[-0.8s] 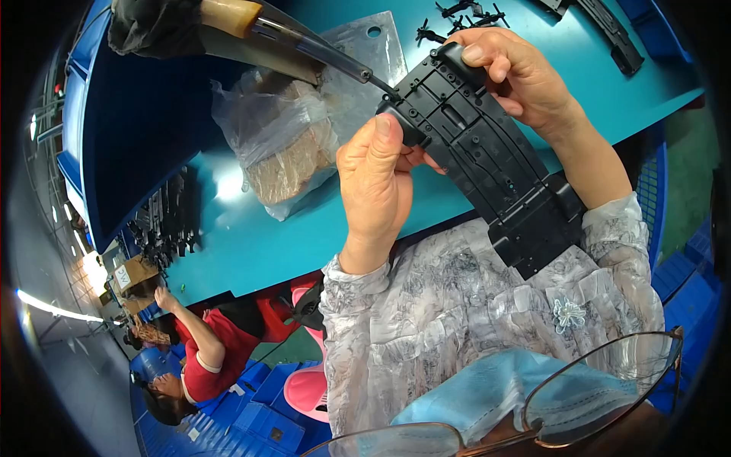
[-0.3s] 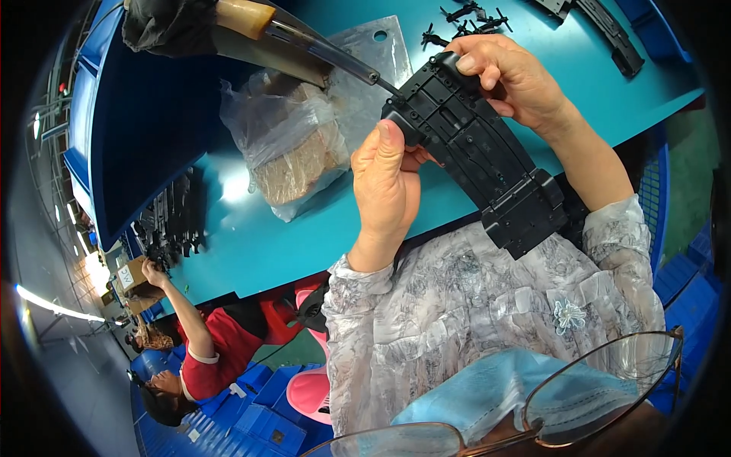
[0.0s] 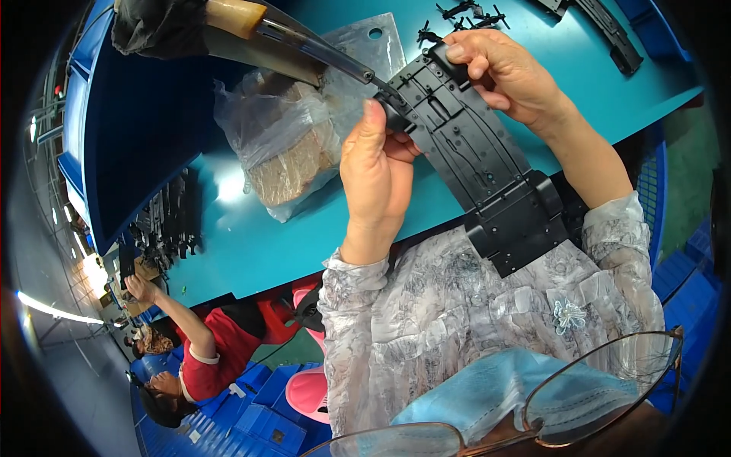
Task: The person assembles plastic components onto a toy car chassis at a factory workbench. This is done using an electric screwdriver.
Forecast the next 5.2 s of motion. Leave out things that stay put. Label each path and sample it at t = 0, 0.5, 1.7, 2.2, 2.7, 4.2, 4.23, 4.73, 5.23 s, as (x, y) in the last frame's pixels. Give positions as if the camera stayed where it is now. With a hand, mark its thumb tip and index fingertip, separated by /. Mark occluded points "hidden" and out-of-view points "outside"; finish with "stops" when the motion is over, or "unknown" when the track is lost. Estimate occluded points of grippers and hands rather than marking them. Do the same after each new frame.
left hand: (359, 104)/(407, 103) (345, 85)/(381, 85) (336, 88)/(379, 80) unknown
right hand: (458, 46)/(454, 65) (453, 37)/(443, 47) (458, 27)/(462, 38) (459, 25)/(462, 34) (461, 26)/(461, 34) (455, 30)/(454, 37) (454, 31)/(454, 37) (452, 36)/(447, 41) (459, 28)/(453, 35)

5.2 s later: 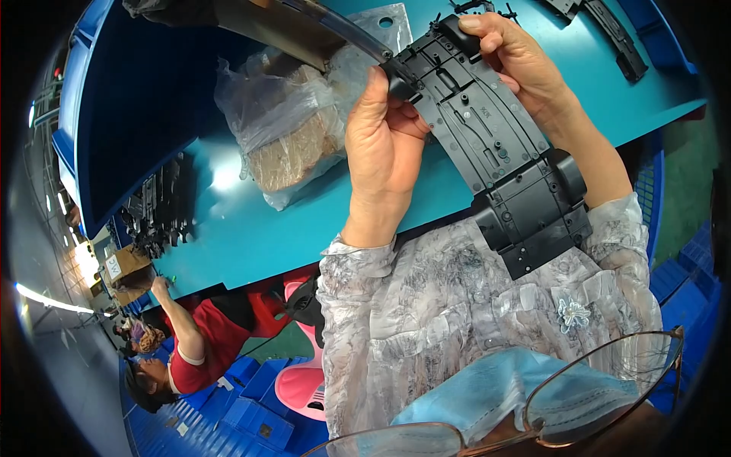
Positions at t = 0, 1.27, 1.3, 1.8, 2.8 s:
black plastic toy car chassis: (487, 139) (487, 139) (487, 140) (483, 138) (453, 181)
right hand: (474, 21)/(467, 27) (477, 16)/(486, 38) (476, 16)/(485, 38) (462, 23)/(466, 42) (452, 95)/(423, 97)

